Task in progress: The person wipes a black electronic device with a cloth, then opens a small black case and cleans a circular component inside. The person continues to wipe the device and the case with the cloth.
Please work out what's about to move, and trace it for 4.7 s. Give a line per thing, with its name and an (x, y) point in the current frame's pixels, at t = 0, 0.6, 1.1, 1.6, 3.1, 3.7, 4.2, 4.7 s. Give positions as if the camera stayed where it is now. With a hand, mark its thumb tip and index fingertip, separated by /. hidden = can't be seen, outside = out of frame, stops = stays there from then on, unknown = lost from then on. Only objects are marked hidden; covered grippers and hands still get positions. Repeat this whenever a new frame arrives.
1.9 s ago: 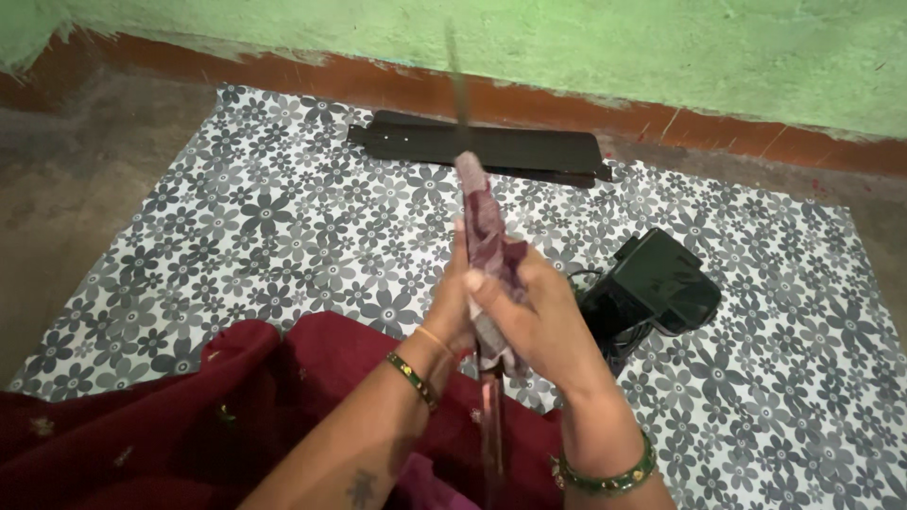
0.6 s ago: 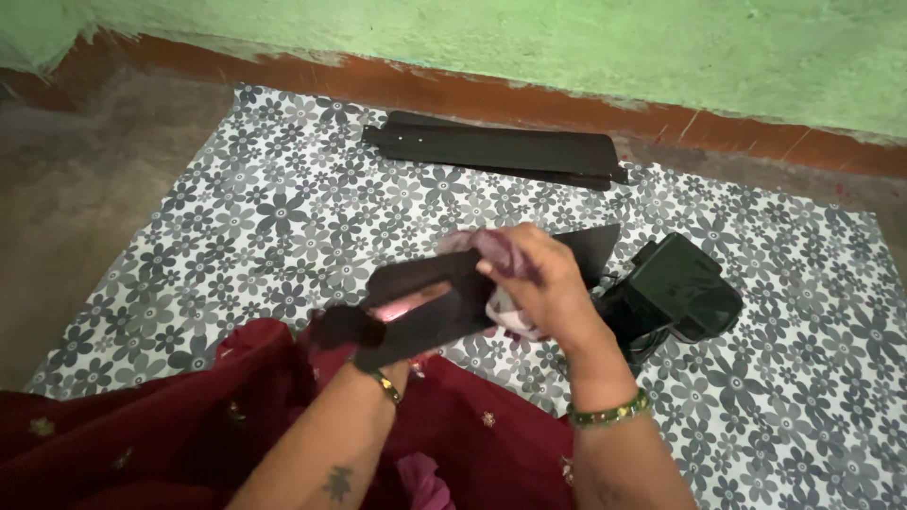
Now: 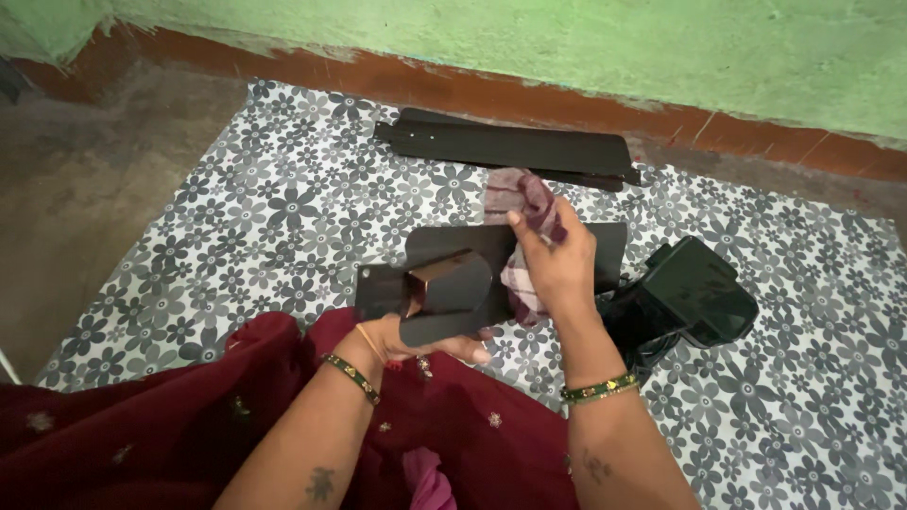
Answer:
black fan blade with copper trim: (503, 275) (467, 243) (446, 227) (443, 224) (454, 226) (462, 220) stops
maroon and white checked cloth: (523, 234) (535, 268) (549, 269) (531, 271) (469, 256) (526, 245) (500, 242) (472, 210)
left hand: (478, 357)/(491, 322) (448, 269)/(461, 274) (398, 242)/(415, 245) (404, 236)/(417, 235) (431, 250)/(443, 244) (444, 246)/(450, 233) (439, 243)/(447, 239) (444, 250)/(452, 242)
right hand: (515, 217)/(535, 205) (512, 265)/(544, 245) (529, 240)/(564, 236) (539, 237)/(537, 242) (484, 255)/(475, 229) (518, 257)/(529, 225) (535, 227)/(530, 217) (461, 269)/(474, 219)

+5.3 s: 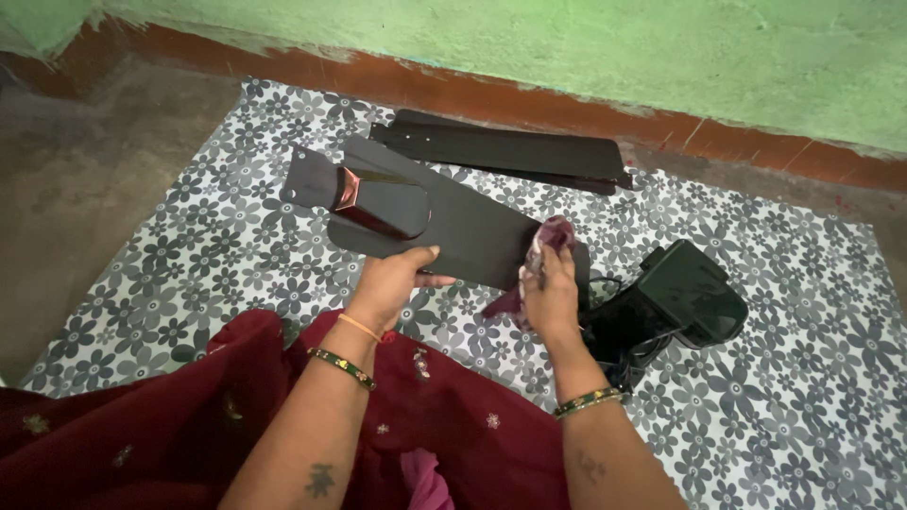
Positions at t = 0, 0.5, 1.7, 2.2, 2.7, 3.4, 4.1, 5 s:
maroon and white checked cloth: (543, 258) (469, 216) (547, 248) (473, 205) (495, 211) (384, 131) (483, 193) (527, 245)
left hand: (432, 247)/(438, 233) (433, 248)/(435, 233) (436, 249)/(443, 234) (444, 250)/(451, 242) (445, 248)/(449, 238) (456, 243)/(463, 231) (463, 249)/(465, 234) (434, 243)/(436, 224)
right hand: (528, 270)/(543, 238) (464, 267)/(470, 224) (536, 272)/(544, 243) (467, 267)/(470, 229) (491, 251)/(502, 215) (457, 201)/(400, 146) (475, 263)/(477, 215) (515, 269)/(525, 236)

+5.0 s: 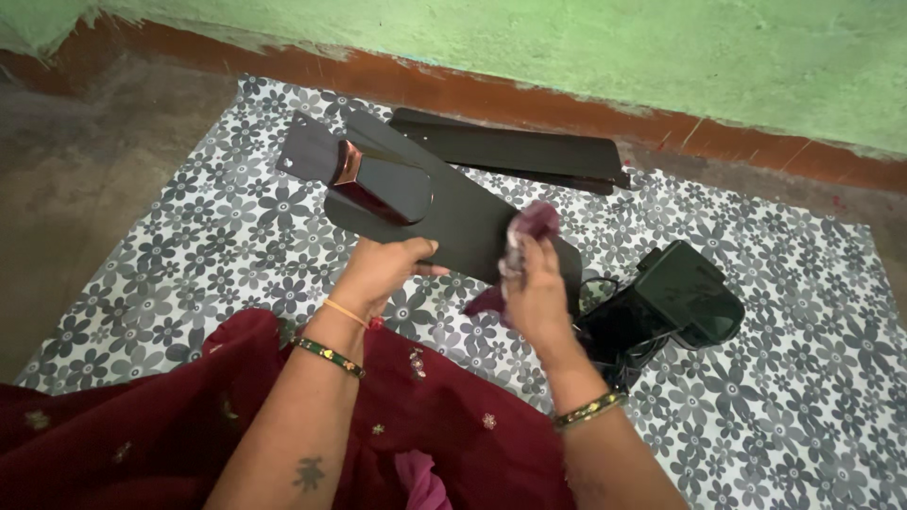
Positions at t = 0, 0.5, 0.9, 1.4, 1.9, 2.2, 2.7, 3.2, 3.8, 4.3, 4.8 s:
black fan blade with copper trim: (451, 217) (452, 214) (447, 220) (444, 219) (445, 218) (441, 218) (439, 239) (446, 205) (440, 208) (442, 224) (449, 223)
maroon and white checked cloth: (524, 244) (503, 228) (551, 270) (484, 228) (477, 225) (489, 221) (498, 230) (529, 184) (468, 209) (467, 218) (356, 156)
left hand: (431, 241)/(433, 222) (431, 241)/(432, 219) (424, 241)/(426, 223) (424, 238)/(424, 222) (425, 236)/(427, 227) (440, 236)/(436, 212) (414, 250)/(404, 225) (423, 231)/(412, 203) (416, 228)/(416, 222) (406, 212)/(415, 214) (415, 236)/(408, 198)
right hand: (513, 267)/(522, 235) (495, 260)/(498, 240) (534, 281)/(546, 261) (483, 272)/(483, 237) (482, 295)/(482, 239) (499, 273)/(486, 235) (512, 261)/(505, 237) (516, 236)/(529, 188) (472, 276)/(462, 232) (478, 271)/(466, 231) (391, 236)/(354, 196)

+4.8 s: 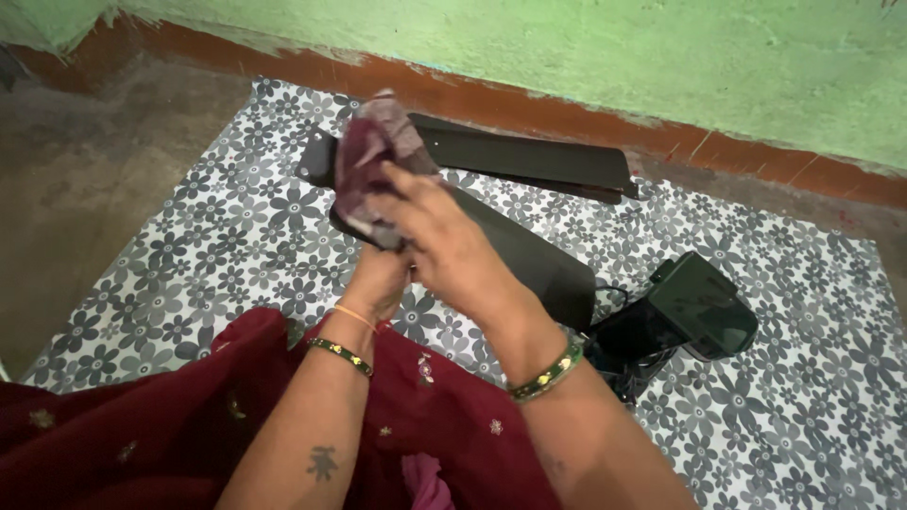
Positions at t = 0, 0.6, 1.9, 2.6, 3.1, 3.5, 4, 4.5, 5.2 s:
maroon and white checked cloth: (378, 163) (473, 200) (567, 289) (504, 245) (537, 262) (469, 230) (566, 277) (473, 228) (538, 258)
left hand: (428, 243)/(423, 205) (429, 246)/(424, 229) (425, 245)/(423, 233) (425, 245)/(423, 229) (429, 241)/(427, 227) (427, 242)/(428, 232) (427, 247)/(426, 235) (432, 245)/(431, 226) (437, 245)/(434, 230)
right hand: (409, 242)/(376, 202) (477, 268)/(465, 222) (551, 298)/(562, 270) (497, 294)/(497, 248) (513, 295)/(539, 253) (475, 298)/(459, 252) (546, 296)/(557, 265) (469, 299)/(468, 242) (519, 286)/(540, 249)

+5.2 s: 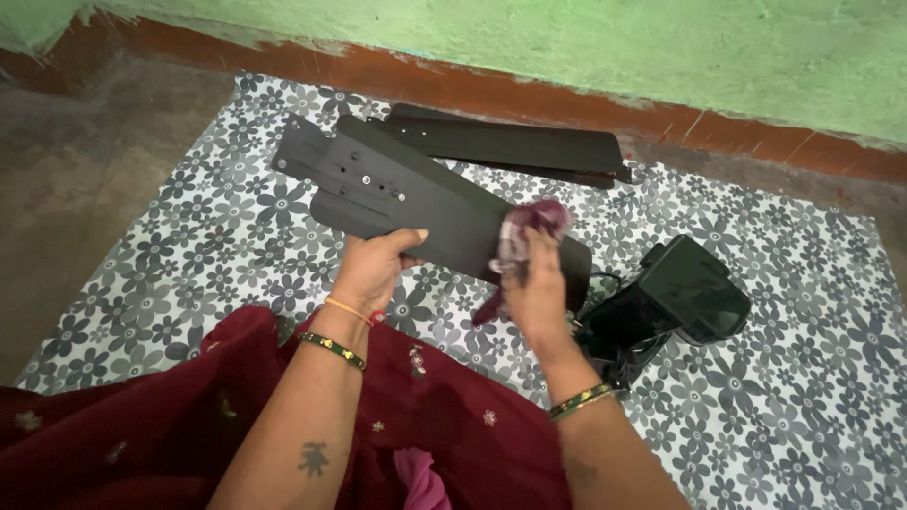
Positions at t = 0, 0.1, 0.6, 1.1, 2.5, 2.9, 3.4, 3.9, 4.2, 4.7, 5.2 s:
black fan blade with copper trim: (446, 217) (447, 214) (446, 216) (450, 222) (443, 224) (423, 226) stops
maroon and white checked cloth: (526, 241) (485, 223) (510, 229) (412, 196) (521, 235) (518, 252) (477, 242) (550, 272) (447, 238) (531, 257) (459, 233)
left hand: (420, 233)/(417, 217) (421, 233)/(418, 217) (422, 233)/(417, 216) (425, 237)/(416, 196) (419, 241)/(417, 231) (388, 239)/(389, 236) (396, 232)/(392, 229) (397, 230)/(397, 228) (401, 229)/(399, 224) (398, 234)/(391, 220) (404, 231)/(397, 217)
right hand: (507, 271)/(527, 232) (470, 272)/(488, 224) (506, 276)/(504, 235) (444, 263)/(415, 217) (518, 275)/(521, 229) (516, 290)/(512, 247) (479, 290)/(470, 245) (540, 303)/(545, 262) (462, 297)/(439, 247) (526, 290)/(527, 254) (460, 290)/(443, 239)

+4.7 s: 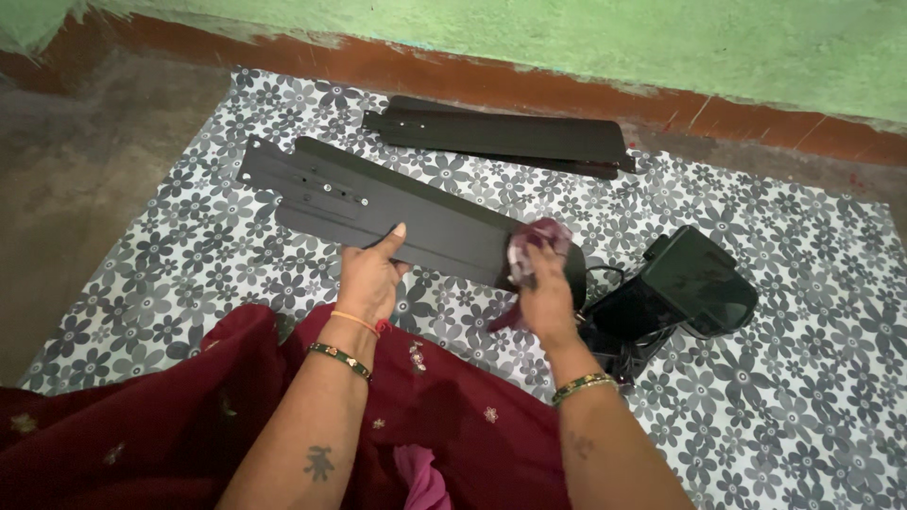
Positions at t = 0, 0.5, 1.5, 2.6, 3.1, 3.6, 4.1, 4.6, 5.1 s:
black fan blade with copper trim: (422, 224) (426, 222) (431, 215) (441, 192) (440, 203) (445, 214) (451, 219) (442, 209) (419, 200)
maroon and white checked cloth: (536, 251) (461, 227) (463, 220) (500, 180) (516, 208) (532, 230) (525, 232) (543, 237) (506, 234)
left hand: (400, 230)/(393, 215) (406, 227)/(399, 213) (417, 219)/(413, 209) (427, 231)/(416, 220) (425, 242)/(418, 202) (433, 241)/(422, 199) (437, 242)/(434, 208) (433, 232)/(429, 199) (454, 235)/(434, 199)
right hand: (531, 284)/(531, 248) (464, 286)/(446, 234) (463, 286)/(453, 230) (496, 247)/(498, 188) (515, 233)/(525, 185) (527, 244)/(522, 211) (520, 247)/(519, 212) (536, 249)/(534, 222) (502, 245)/(504, 221)

